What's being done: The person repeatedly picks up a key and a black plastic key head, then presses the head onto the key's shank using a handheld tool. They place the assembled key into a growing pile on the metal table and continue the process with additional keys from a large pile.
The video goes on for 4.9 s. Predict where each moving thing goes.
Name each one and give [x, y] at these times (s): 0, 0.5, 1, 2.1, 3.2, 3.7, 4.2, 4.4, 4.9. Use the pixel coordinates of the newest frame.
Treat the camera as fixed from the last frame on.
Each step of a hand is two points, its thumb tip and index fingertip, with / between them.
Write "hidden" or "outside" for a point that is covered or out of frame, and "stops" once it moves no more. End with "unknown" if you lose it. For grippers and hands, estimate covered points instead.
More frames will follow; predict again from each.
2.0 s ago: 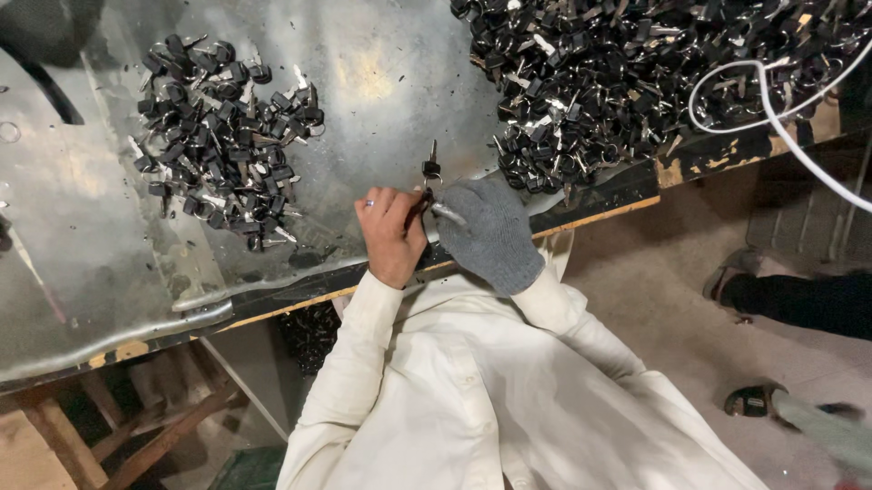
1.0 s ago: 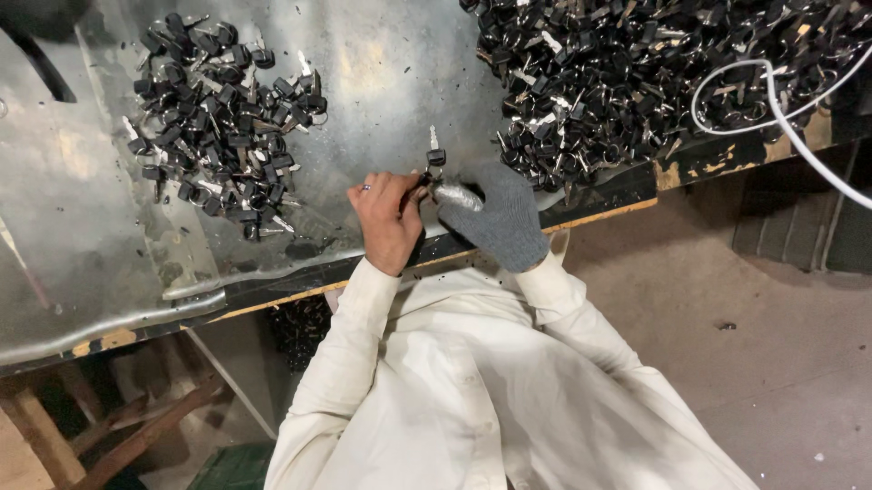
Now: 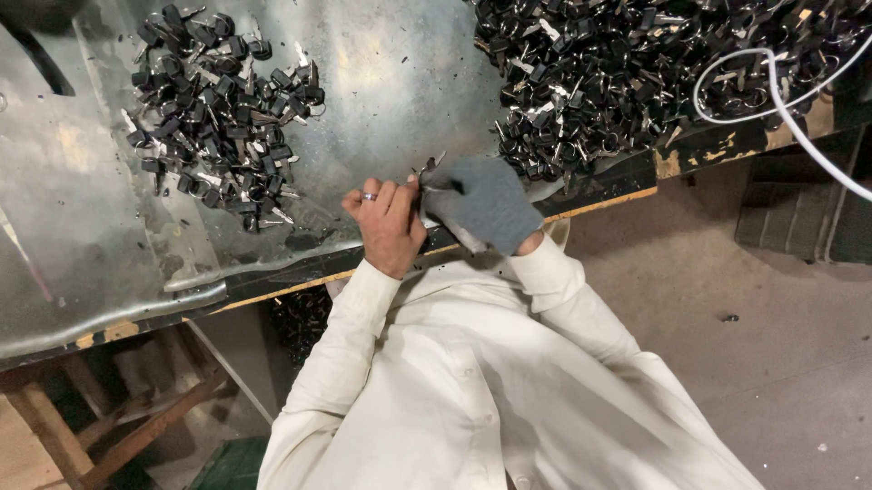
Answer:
tape-wrapped hand tool: [461, 231] [444, 218] [456, 210] [485, 232] [464, 198] [477, 197] [453, 214] [450, 217] [461, 205]
pair of black-headed keys on a ring: [424, 174] [424, 179] [416, 162] [459, 264] [440, 180] [444, 175] [442, 167] [440, 171] [429, 166]
left hand: [412, 199]/[416, 183] [415, 197]/[393, 171] [399, 190]/[401, 176] [459, 294]/[462, 262] [434, 200]/[436, 190] [431, 192]/[429, 180] [418, 208]/[430, 169] [421, 205]/[431, 181] [405, 196]/[410, 170]
right hand: [429, 197]/[431, 182] [436, 224]/[432, 196] [448, 214]/[443, 181] [455, 260]/[455, 199] [465, 202]/[461, 174] [462, 202]/[462, 176] [449, 210]/[447, 184] [452, 211]/[444, 188] [460, 217]/[453, 191]

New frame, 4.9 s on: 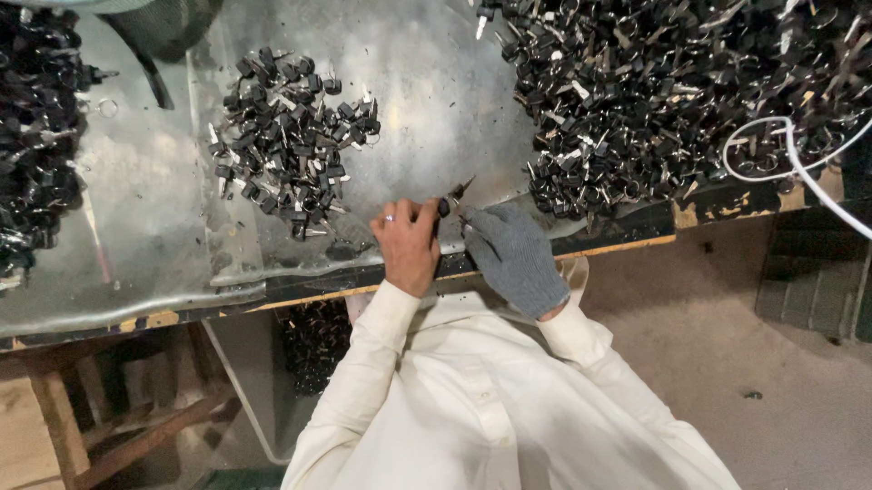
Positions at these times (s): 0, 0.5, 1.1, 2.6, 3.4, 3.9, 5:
tape-wrapped hand tool: [477, 234] [446, 249] [519, 242] [467, 229] [459, 234] [513, 243] [501, 247]
pair of black-headed keys on a ring: [451, 201] [438, 210] [454, 183] [452, 207] [440, 213] hidden hidden
left hand: [427, 226]/[434, 203] [423, 230]/[405, 200] [445, 202]/[457, 197] [435, 230]/[441, 224] [432, 232]/[437, 223] [306, 117]/[289, 104] [469, 258]/[478, 238]
right hand: [475, 245]/[471, 221] [442, 258]/[442, 229] [503, 252]/[504, 201] [459, 231]/[458, 206] [452, 231]/[453, 220] [489, 246]/[506, 213] [484, 255]/[485, 216]

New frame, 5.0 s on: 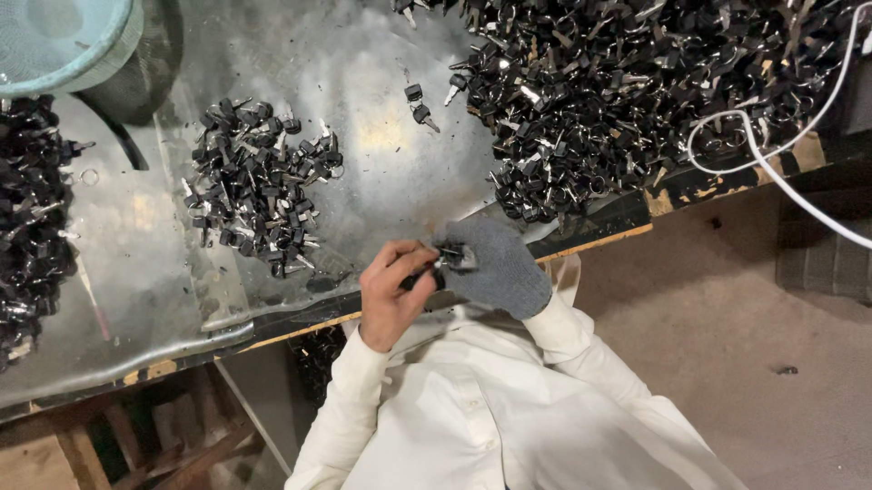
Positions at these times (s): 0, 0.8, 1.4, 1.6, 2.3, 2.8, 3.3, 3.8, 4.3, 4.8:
tape-wrapped hand tool: [461, 256] [460, 255] [445, 262] [437, 246] [434, 244] [434, 263] [426, 252] [464, 262] [445, 222] [428, 252]
pair of black-headed keys on a ring: [431, 267] [414, 229] [422, 217] [421, 221] [418, 221] [399, 210] [409, 229] [431, 261] [419, 212] [417, 217]
left hand: [429, 272]/[434, 252] [417, 236]/[416, 216] [416, 232]/[409, 224] [407, 243]/[408, 235] [405, 238]/[406, 232] [391, 234]/[385, 211] [407, 249]/[386, 223] [436, 265]/[429, 255] [411, 225]/[409, 205] [405, 236]/[407, 233]
right hand: [445, 266]/[439, 229] [442, 264]/[454, 224] [439, 268]/[442, 233] [432, 253]/[434, 227] [424, 251]/[424, 227] [428, 267]/[421, 244] [414, 256]/[408, 236] [440, 266]/[449, 220] [435, 234]/[446, 193] [419, 247]/[417, 224]

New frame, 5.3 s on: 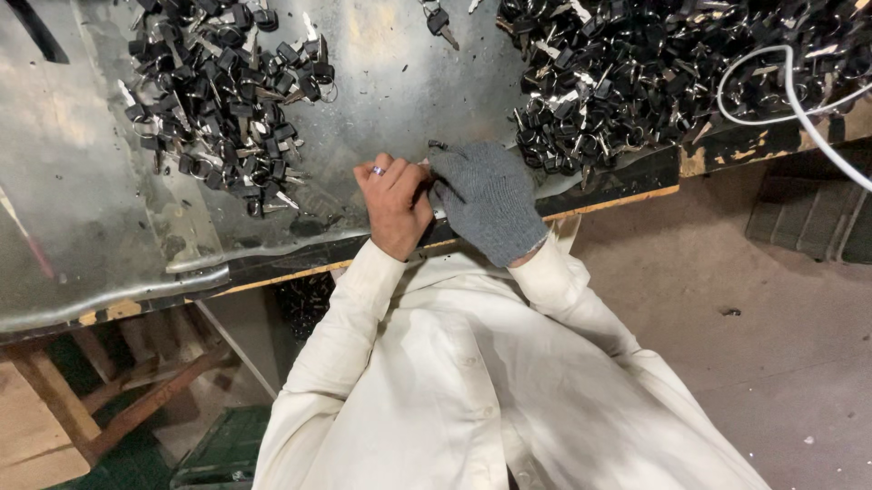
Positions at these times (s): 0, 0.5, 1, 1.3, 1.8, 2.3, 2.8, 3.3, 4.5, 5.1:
tape-wrapped hand tool: [441, 193] [451, 196] [436, 203] [436, 209] [469, 220] [446, 193] [446, 214] [436, 190] [443, 199] [429, 184]
pair of black-headed keys on a ring: [432, 155] [431, 155] [431, 160] [431, 160] [429, 157] [434, 162] [406, 161] [408, 173] [428, 163] [421, 158]
left hand: [422, 176]/[426, 174] [421, 172]/[422, 170] [403, 183]/[415, 160] [410, 184]/[413, 177] [410, 177]/[398, 151] [418, 187]/[398, 160] [401, 185]/[396, 160] [398, 195]/[401, 174] [408, 184]/[414, 179] [401, 172]/[402, 169]
right hand: [440, 186]/[435, 164] [443, 191]/[440, 170] [431, 201]/[433, 176] [439, 201]/[432, 182] [457, 224]/[455, 203] [434, 196]/[428, 174] [445, 222]/[439, 190] [430, 197]/[423, 178] [433, 194]/[430, 163] [418, 184]/[421, 158]

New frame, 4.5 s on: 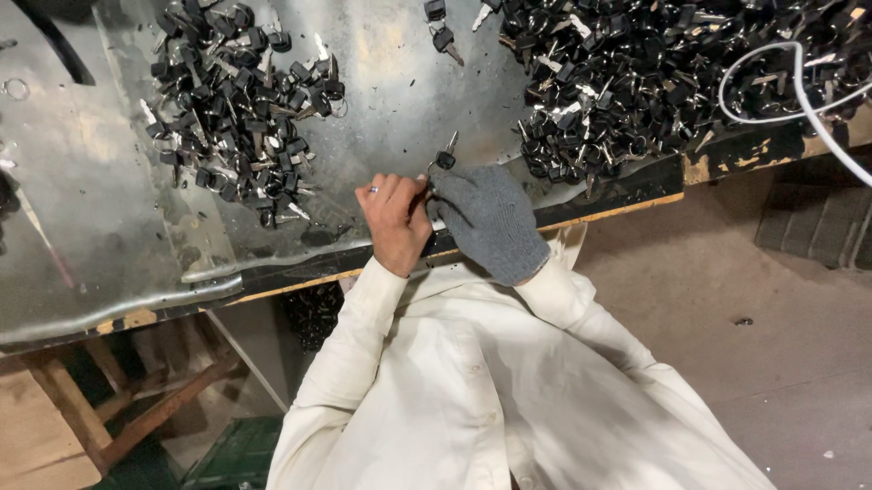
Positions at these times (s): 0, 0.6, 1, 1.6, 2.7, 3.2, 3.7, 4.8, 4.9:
tape-wrapped hand tool: [451, 207] [438, 192] [498, 195] [508, 196] hidden [512, 191] [509, 193] stops
pair of black-headed keys on a ring: [439, 24] [439, 24] [465, 14] [481, 212] hidden [482, 225] [477, 232] [466, 228] [465, 229]
left hand: [416, 192]/[422, 187] [410, 180]/[411, 177] [483, 67]/[501, 26] [460, 208]/[467, 189] [515, 309]/[506, 267] unknown
right hand: [441, 202]/[439, 171] [427, 191]/[430, 166] [473, 208]/[491, 154] [478, 210]/[493, 163] [470, 214]/[483, 170] [484, 209]/[496, 166] [479, 210]/[489, 166] [470, 206]/[486, 166] [471, 206]/[486, 168]

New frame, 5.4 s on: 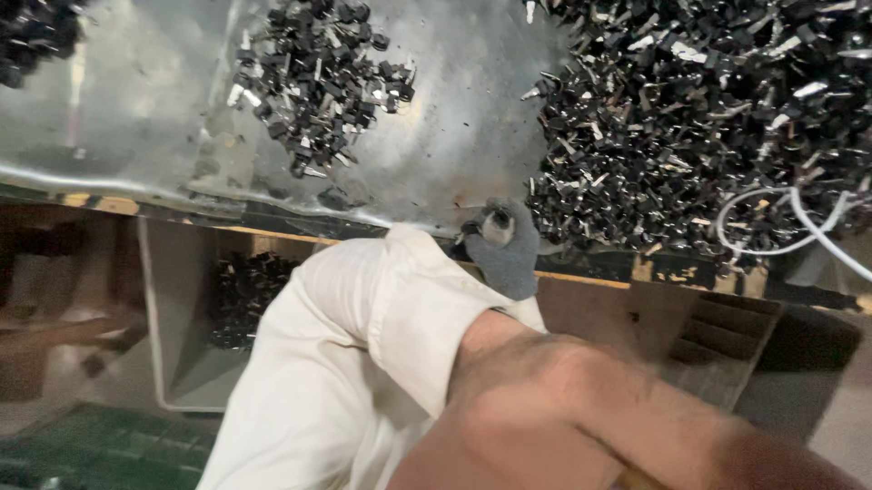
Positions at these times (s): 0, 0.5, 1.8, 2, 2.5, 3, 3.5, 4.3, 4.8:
tape-wrapped hand tool: [497, 225] [508, 227] [502, 236] [517, 216] [528, 215] [512, 186] [485, 206] [499, 204] [482, 212]
pair of black-headed keys on a ring: [466, 235] [476, 233] [476, 243] [467, 223] [501, 199] [463, 178] [466, 182] [474, 165] [464, 189]
left hand: outside/[719, 483] outside/[741, 479] [465, 269]/[470, 244] [470, 236]/[468, 201] [493, 219]/[508, 198] [459, 193]/[461, 183] [453, 199]/[458, 193] [465, 178]/[469, 150] [451, 205]/[454, 198]
right hand: [489, 231]/[511, 203] [489, 237]/[507, 208] [482, 250]/[495, 209] [491, 228]/[509, 191] [508, 209]/[522, 191] [499, 186]/[514, 167] [479, 211]/[489, 192] [494, 203]/[503, 182] [475, 215]/[482, 197]

